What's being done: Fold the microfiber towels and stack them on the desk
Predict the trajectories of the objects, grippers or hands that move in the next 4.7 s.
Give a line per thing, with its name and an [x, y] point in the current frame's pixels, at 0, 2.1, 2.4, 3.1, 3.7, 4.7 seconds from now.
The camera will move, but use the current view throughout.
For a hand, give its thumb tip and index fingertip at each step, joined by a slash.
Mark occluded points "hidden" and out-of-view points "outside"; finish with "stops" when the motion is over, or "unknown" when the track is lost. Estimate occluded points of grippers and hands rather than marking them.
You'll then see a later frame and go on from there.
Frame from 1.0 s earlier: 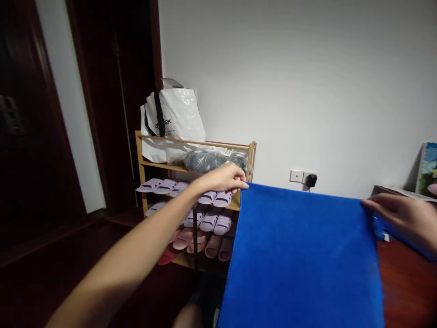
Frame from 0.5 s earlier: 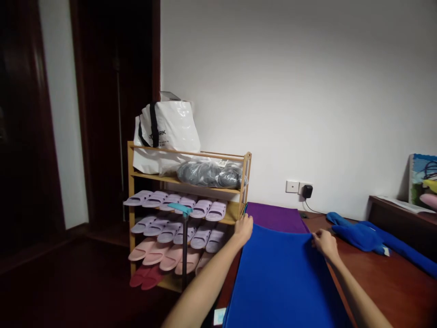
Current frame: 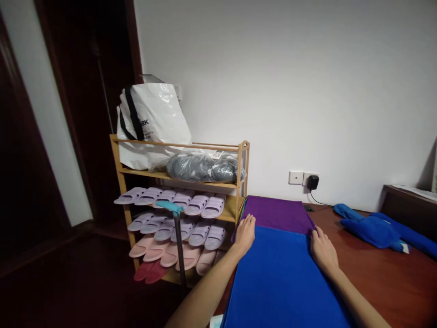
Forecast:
blue microfiber towel: [280, 282] [317, 302] [290, 288] [275, 275] [278, 280] [282, 293]
purple microfiber towel stack: [277, 215] [277, 215] [277, 215] [277, 215] [277, 215] [341, 286]
left hand: [251, 228]/[254, 223] [235, 185]/[225, 189] [250, 191]/[245, 194] [271, 229]/[271, 216] [271, 254]/[269, 235] outside/[237, 284]
right hand: [315, 238]/[313, 240] [427, 216]/[419, 206] [340, 210]/[341, 212] [281, 232]/[283, 221] [292, 259]/[296, 240] unknown

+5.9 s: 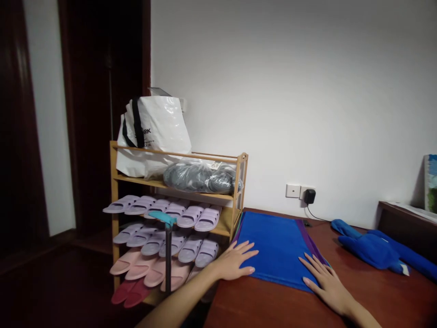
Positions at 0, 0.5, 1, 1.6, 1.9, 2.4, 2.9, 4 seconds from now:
blue microfiber towel: [273, 246] [273, 237] stops
purple microfiber towel stack: [311, 244] [304, 234] [311, 246] stops
blue microfiber towel: [372, 251] [372, 251] [372, 251] [365, 260] [357, 268] [362, 285] [301, 316] outside
right hand: [306, 281]/[300, 259] [300, 261]/[295, 245] [344, 252]/[348, 254] [357, 284]/[357, 287] [356, 286]/[355, 264] [359, 295]/[359, 283] outside/[296, 295] outside/[291, 312]

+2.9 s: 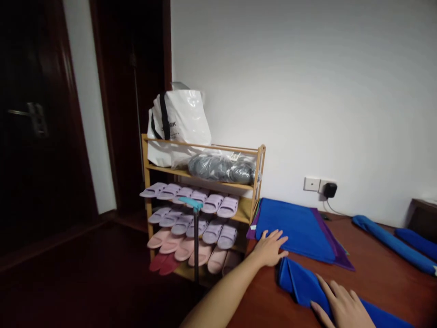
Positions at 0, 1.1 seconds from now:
blue microfiber towel: [324, 296] outside
left hand: [288, 255]/[289, 239] [321, 305]/[312, 284]
right hand: [317, 307]/[316, 280] [324, 310]/[314, 292]

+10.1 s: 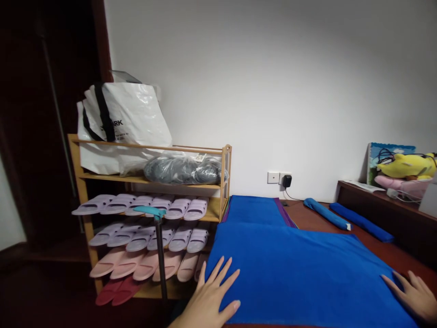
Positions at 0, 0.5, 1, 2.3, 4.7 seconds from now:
blue microfiber towel: [304, 273] [297, 262] [297, 262] [301, 272] [287, 264]
left hand: [237, 303]/[242, 270] [236, 302]/[241, 269] [230, 302]/[241, 267] [292, 226]/[289, 223] [213, 194]/[210, 201]

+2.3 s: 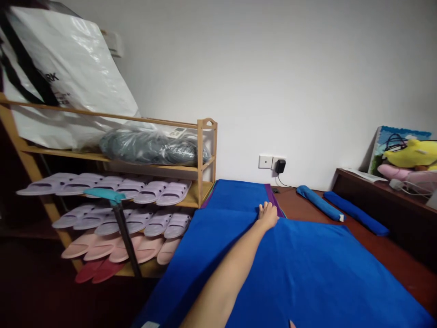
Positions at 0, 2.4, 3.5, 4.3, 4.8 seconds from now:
blue microfiber towel: [283, 269] outside [245, 261] [252, 296] [232, 262]
left hand: [279, 218]/[276, 214] [99, 180]/[115, 193] [209, 213]/[212, 205] [147, 243]/[138, 262] [177, 153]/[171, 162]

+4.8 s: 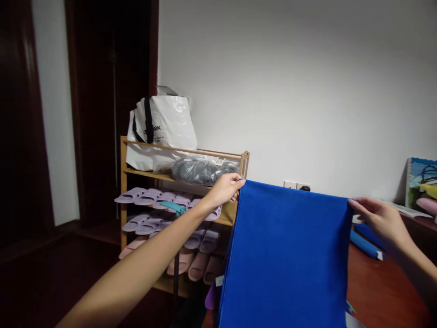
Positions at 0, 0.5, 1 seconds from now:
blue microfiber towel: [288, 260] [276, 246] [272, 270]
left hand: [247, 182]/[244, 187] [248, 189]/[248, 192] [251, 211]/[250, 207]

